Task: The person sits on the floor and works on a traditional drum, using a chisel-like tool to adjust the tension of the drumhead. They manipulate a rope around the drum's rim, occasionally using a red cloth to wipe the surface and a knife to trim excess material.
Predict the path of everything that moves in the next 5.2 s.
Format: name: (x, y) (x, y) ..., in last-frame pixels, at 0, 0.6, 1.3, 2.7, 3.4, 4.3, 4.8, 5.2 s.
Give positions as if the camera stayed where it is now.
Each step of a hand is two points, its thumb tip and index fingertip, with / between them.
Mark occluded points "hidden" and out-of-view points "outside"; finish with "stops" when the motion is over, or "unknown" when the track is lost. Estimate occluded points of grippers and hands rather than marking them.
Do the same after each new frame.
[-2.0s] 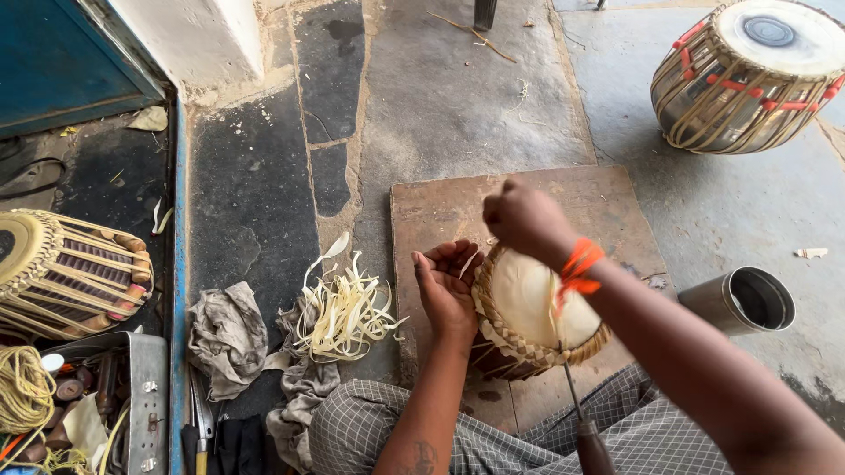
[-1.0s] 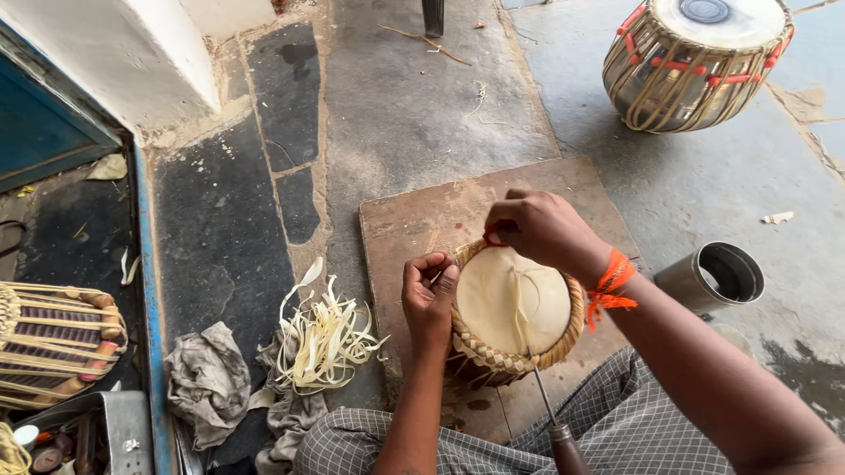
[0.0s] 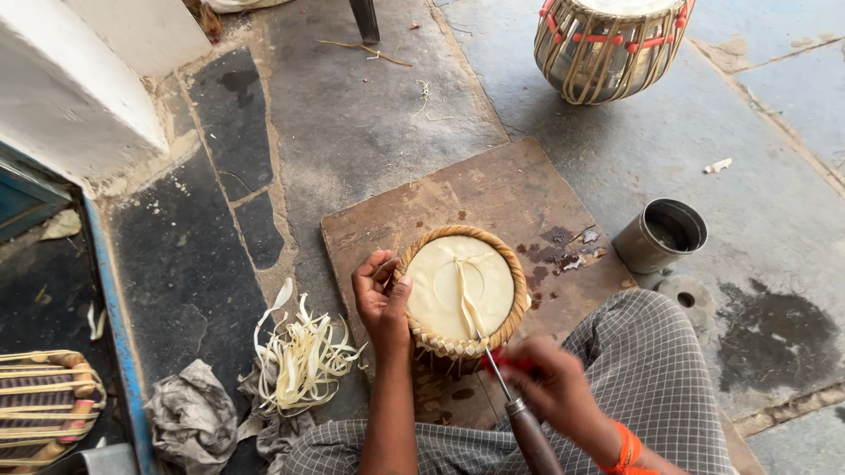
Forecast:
red cloth: (508, 364) (528, 280) (423, 371) (633, 247) hidden (612, 284) stops
pale rawhide lacing strip: (467, 301) (467, 301) (467, 301) (467, 301) (467, 301) (505, 354) (496, 351) (493, 357)
left hand: (406, 278)/(381, 256) (406, 280)/(396, 261) (340, 293)/(372, 265) (401, 261)/(400, 252) (446, 393)/(440, 380) (508, 375)/(505, 365) (413, 236)/(407, 211) (416, 320)/(418, 317)
right hand: (510, 358)/(513, 351) (535, 280)/(535, 273) (403, 357)/(403, 352) (643, 252)/(631, 241) (568, 296)/(557, 279) (539, 344)/(516, 345) (529, 371)/(512, 362) (532, 377)/(522, 381)

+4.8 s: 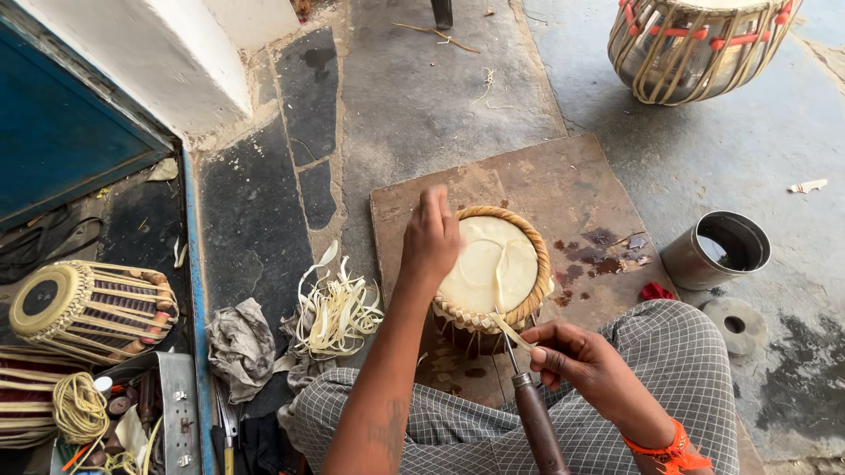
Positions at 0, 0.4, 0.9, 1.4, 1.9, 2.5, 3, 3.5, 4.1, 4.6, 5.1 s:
pale rawhide lacing strip: (508, 330) (506, 336) (488, 308) (516, 315) (491, 322) (486, 322) (489, 324) (484, 302) (490, 302) stops
left hand: (442, 209)/(441, 186) (432, 283)/(436, 283) (497, 327)/(489, 330) (498, 312)/(503, 298) (507, 351)/(501, 345) (502, 347)/(502, 348) (506, 344)/(496, 344) (485, 318)/(475, 321) (480, 312)/(471, 319) (484, 311)/(476, 319) (486, 313)/(478, 319)
right hand: (535, 351)/(522, 342) (537, 358)/(528, 361) (556, 344)/(537, 323) (578, 315)/(549, 317) (533, 347)/(528, 345) (528, 364)/(531, 358) (519, 352)/(517, 348) (524, 384)/(525, 332) (517, 420)/(511, 372) stops

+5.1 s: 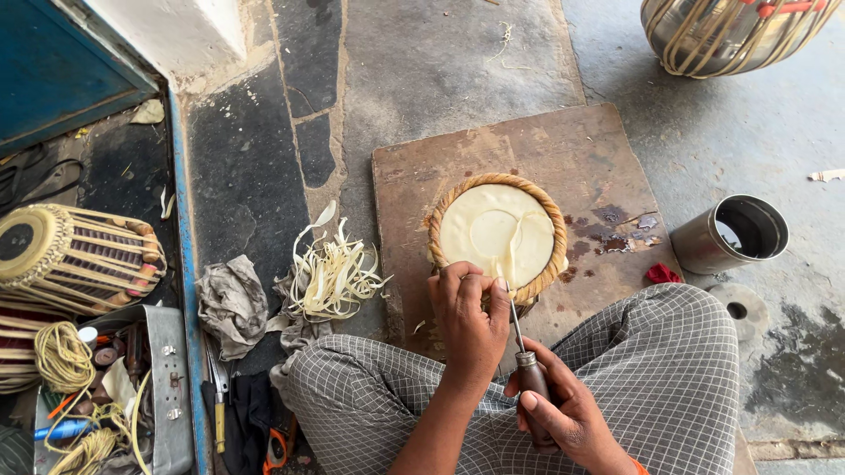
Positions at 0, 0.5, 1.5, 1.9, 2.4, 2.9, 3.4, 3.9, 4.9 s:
left hand: (501, 282)/(493, 288) (500, 282)/(491, 289) (497, 288)/(488, 287) (512, 285)/(503, 281) (505, 279)/(495, 281) (508, 281)/(499, 283) (506, 281)/(498, 291) (504, 282)/(497, 287) (517, 305)/(508, 305)
right hand: (526, 391)/(522, 343) (524, 394)/(517, 342) (547, 338)/(556, 315) (514, 390)/(514, 336) (517, 383)/(522, 334) (516, 384)/(521, 335) (513, 388)/(513, 336) (516, 388)/(510, 334) (537, 311)/(538, 306)

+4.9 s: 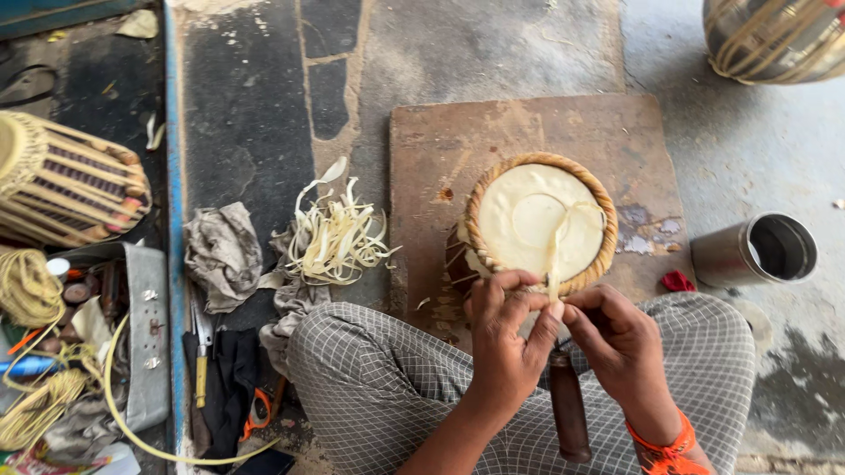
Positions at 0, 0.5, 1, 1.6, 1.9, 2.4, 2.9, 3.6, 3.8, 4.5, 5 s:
wooden-handled awl: (561, 369) (561, 369) (559, 350) (556, 349) (555, 352) (554, 355) stops
pale rawhide lacing strip: (553, 280) (537, 265) (544, 253) (541, 249) (549, 252) (548, 255) (551, 259) (554, 277) (550, 269) (551, 262) (546, 297)
left hand: (561, 309)/(547, 307) (537, 286)/(526, 286) (541, 271)/(529, 275) (543, 267)/(530, 273) (547, 272)/(536, 277) (548, 274)/(536, 280) (549, 278)/(536, 282) (561, 318)/(548, 316) (560, 316)/(552, 314) (561, 315)/(553, 312) (559, 335)/(542, 340)
right hand: (570, 314)/(570, 308) (593, 316)/(590, 311) (545, 370)/(548, 325) (540, 369)/(545, 326) (537, 375)/(540, 329) (538, 378)/(537, 333) (541, 380)/(541, 334) (576, 312)/(579, 318) (579, 310)/(588, 320) (587, 299)/(593, 294) (573, 340)/(572, 339)

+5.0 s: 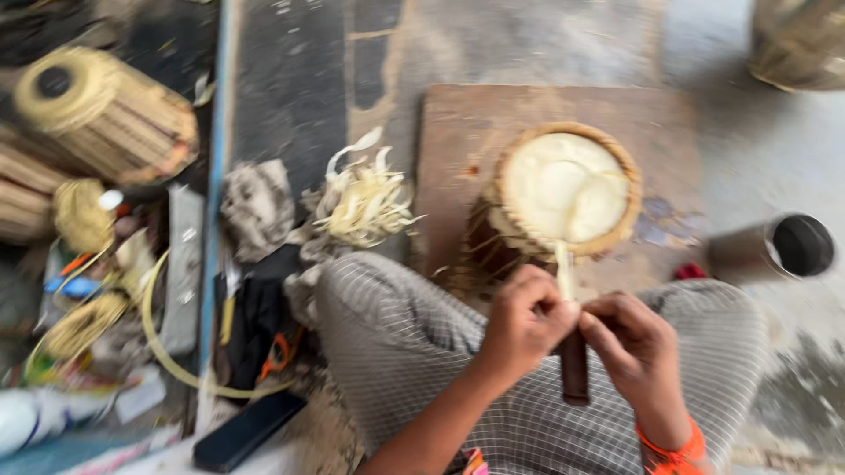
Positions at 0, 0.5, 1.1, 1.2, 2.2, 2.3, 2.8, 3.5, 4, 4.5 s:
pale rawhide lacing strip: (565, 272) (575, 276) (572, 266) (576, 264) (570, 266) (570, 269) (586, 259) (587, 252) stops
left hand: (574, 306)/(556, 312) (593, 315)/(577, 317) (583, 312)/(567, 307) (581, 312)/(567, 304) (579, 308)/(567, 307) (575, 310)/(565, 308) (606, 310)/(619, 295) (603, 297)/(597, 292) (598, 300)/(589, 295) (588, 291)/(576, 289)
right hand: (587, 318)/(586, 317) (595, 325)/(594, 326) (596, 307)/(598, 308) (597, 306)/(600, 308) (593, 312)/(597, 310) (593, 318)/(595, 319) (623, 319)/(616, 325) (611, 303)/(607, 292) (602, 310)/(612, 298) (644, 302)/(644, 283)

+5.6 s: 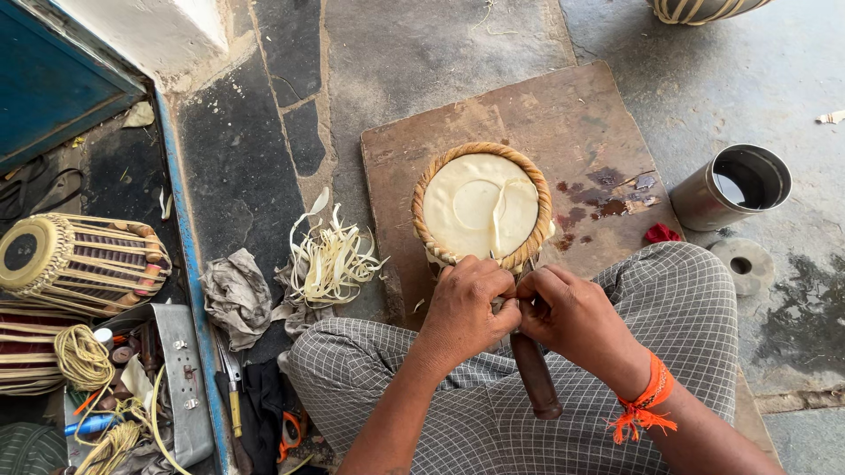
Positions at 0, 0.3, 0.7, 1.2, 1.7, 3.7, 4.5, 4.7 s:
pale rawhide lacing strip: (496, 252) (496, 254) (494, 253) (495, 253) (494, 250) hidden (579, 282) (586, 284)
left hand: (510, 304)/(503, 299) (505, 305)/(497, 304) (507, 300)/(500, 297) (512, 303)/(505, 298) (509, 297)/(502, 295) (109, 351)/(92, 367) (576, 345)/(576, 304) (584, 341)/(582, 297)
right hand: (520, 311)/(526, 295) (555, 288)/(552, 275) (533, 305)/(527, 286) (531, 293)/(525, 296) (522, 301)/(521, 291) (557, 264)/(560, 271) (620, 323)/(626, 310) (623, 338)/(626, 317)

